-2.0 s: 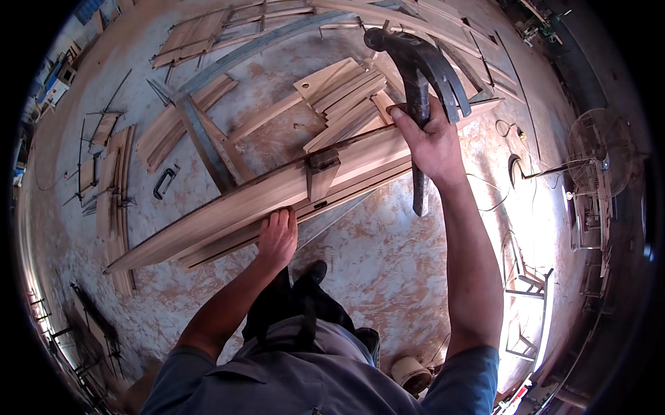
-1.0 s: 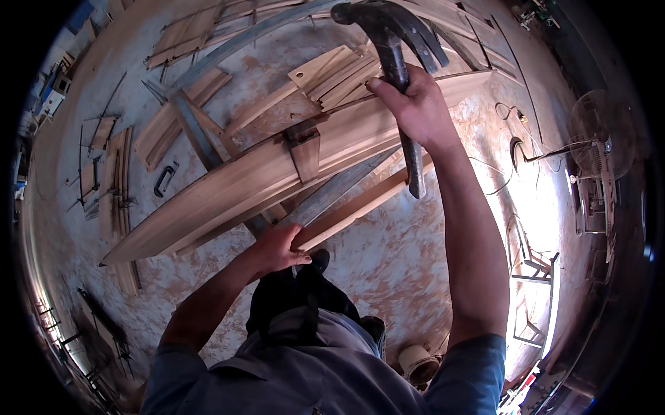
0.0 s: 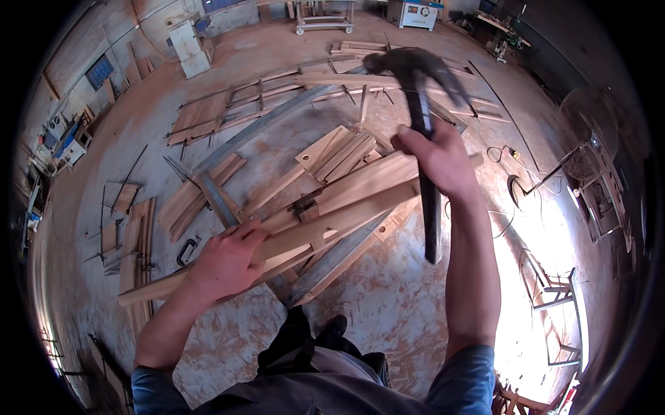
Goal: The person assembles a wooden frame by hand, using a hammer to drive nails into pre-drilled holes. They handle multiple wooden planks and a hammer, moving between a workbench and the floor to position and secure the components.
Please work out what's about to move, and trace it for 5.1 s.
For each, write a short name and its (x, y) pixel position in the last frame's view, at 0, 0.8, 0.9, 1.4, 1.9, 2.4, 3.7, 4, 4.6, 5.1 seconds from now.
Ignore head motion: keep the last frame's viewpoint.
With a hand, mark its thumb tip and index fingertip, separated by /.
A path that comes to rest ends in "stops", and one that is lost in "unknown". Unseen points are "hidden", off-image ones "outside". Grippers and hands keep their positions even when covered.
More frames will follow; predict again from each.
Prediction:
black claw hammer: (421, 119) (346, 231) (344, 232) (337, 233) (334, 231) (333, 230) (325, 231) (333, 229) (361, 236) (429, 200)
long wooden rail with notch: (296, 239) (287, 184) (284, 186) (287, 181) (293, 180) (299, 185) (297, 188) (328, 172) (332, 156) (344, 151)
wide striped wooden panel: (310, 216) (316, 217) (314, 219) (309, 218) (305, 215) (307, 220) (309, 217) (316, 214) (343, 197) (363, 192)
left hand: (257, 262)/(263, 232) (257, 217)/(263, 205) (257, 211)/(266, 200) (260, 197)/(270, 192) (269, 196)/(275, 191) (270, 206)/(272, 191) (276, 211)/(263, 194) (349, 172)/(338, 152) (382, 149)/(363, 143) (382, 150)/(367, 144)
right hand: (402, 130)/(407, 138) (333, 228)/(327, 222) (330, 229)/(324, 223) (326, 229)/(321, 223) (321, 227)/(321, 214) (320, 225)/(319, 213) (314, 225)/(311, 216) (318, 225)/(316, 219) (350, 236)/(347, 228) (423, 196)/(417, 202)

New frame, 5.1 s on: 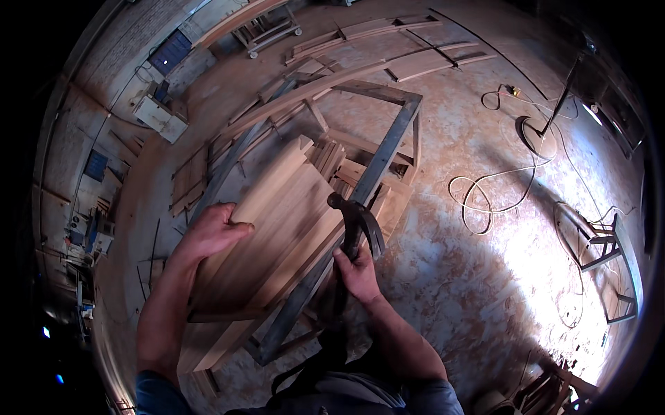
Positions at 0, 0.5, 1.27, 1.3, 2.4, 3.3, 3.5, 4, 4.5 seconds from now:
black claw hammer: (350, 247) (331, 232) (301, 142) (300, 143) (223, 226) (199, 271) (178, 254) (193, 246) (205, 285)
long wooden rail with notch: (203, 257) (204, 257) (201, 260) (202, 264) (200, 298) (202, 298) (203, 294) (204, 297) (202, 302)
wide striped wooden panel: (239, 285) (238, 282) (239, 272) (239, 274) (217, 318) (218, 321) (216, 324) stops
left hand: (249, 228)/(235, 226) (249, 232)/(244, 226) (265, 224)/(253, 218) (266, 224)/(253, 218) (197, 325)/(191, 316) (202, 321)/(196, 313) (204, 319)/(200, 313) (204, 316)/(205, 309) (203, 319)/(202, 313)
right hand: (334, 249)/(337, 252) (316, 232)/(323, 238) (294, 148)/(322, 148) (292, 148)/(321, 148) (217, 245)/(239, 230) (196, 284)/(211, 269) (184, 278)/(198, 266) (199, 262)/(212, 259) (197, 289)/(207, 274)

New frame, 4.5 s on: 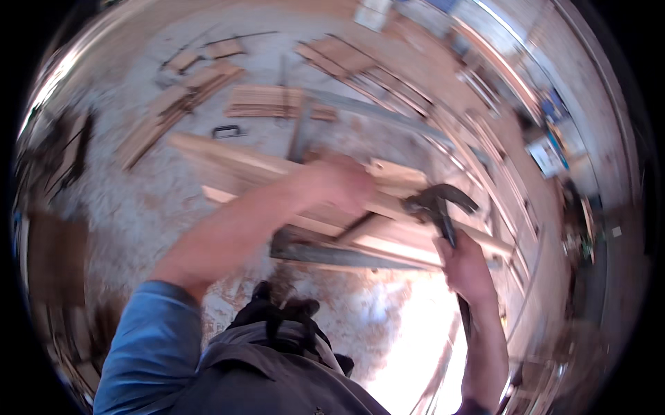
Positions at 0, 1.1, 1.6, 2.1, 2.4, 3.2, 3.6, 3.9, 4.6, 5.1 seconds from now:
black claw hammer: (449, 237) (471, 236) (438, 245) (435, 338) (441, 356) (364, 364) (368, 341) (358, 332) (356, 385) (383, 381)
long wooden rail with notch: (379, 202) (381, 206) (382, 205) (381, 241) (357, 274) (286, 302) (297, 271) (309, 274) (321, 285) (340, 299)
wide striped wooden panel: (348, 223) (362, 227) (362, 229) (377, 256) (370, 257) (316, 256) (325, 234) (336, 235) (356, 249) (368, 256)
left hand: (355, 206)/(351, 197) (348, 211)/(349, 192) (349, 209)/(348, 192) (337, 238)/(340, 219) (319, 256)/(325, 248) (278, 286)/(291, 276) (281, 256)/(296, 245) (275, 256)/(290, 235) (303, 288)/(328, 267) (336, 298)/(361, 287)
right hand: (449, 234)/(455, 234) (444, 236)/(455, 244) (428, 247)/(438, 258) (429, 325)/(426, 325) (441, 349)/(445, 339) (372, 351)/(371, 345) (375, 327)/(372, 324) (369, 320)/(364, 316) (355, 375)/(352, 378) (384, 378)/(378, 376)

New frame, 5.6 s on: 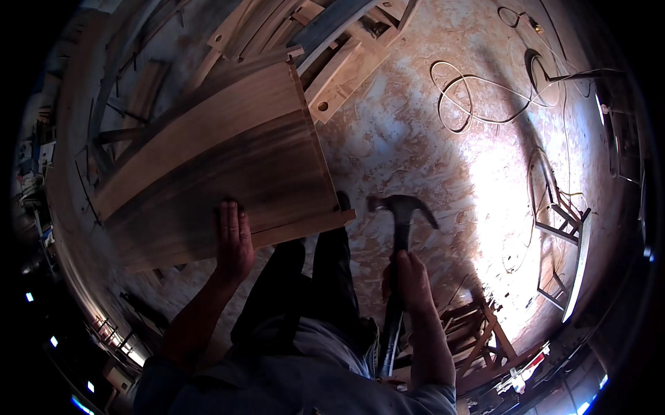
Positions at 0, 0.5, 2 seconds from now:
black claw hammer: (400, 259) (394, 260) (373, 113)
long wooden rail with notch: (247, 242) (247, 241) (232, 251)
right hand: (399, 251)/(391, 262) (396, 251)/(389, 262) (370, 86)/(362, 102)

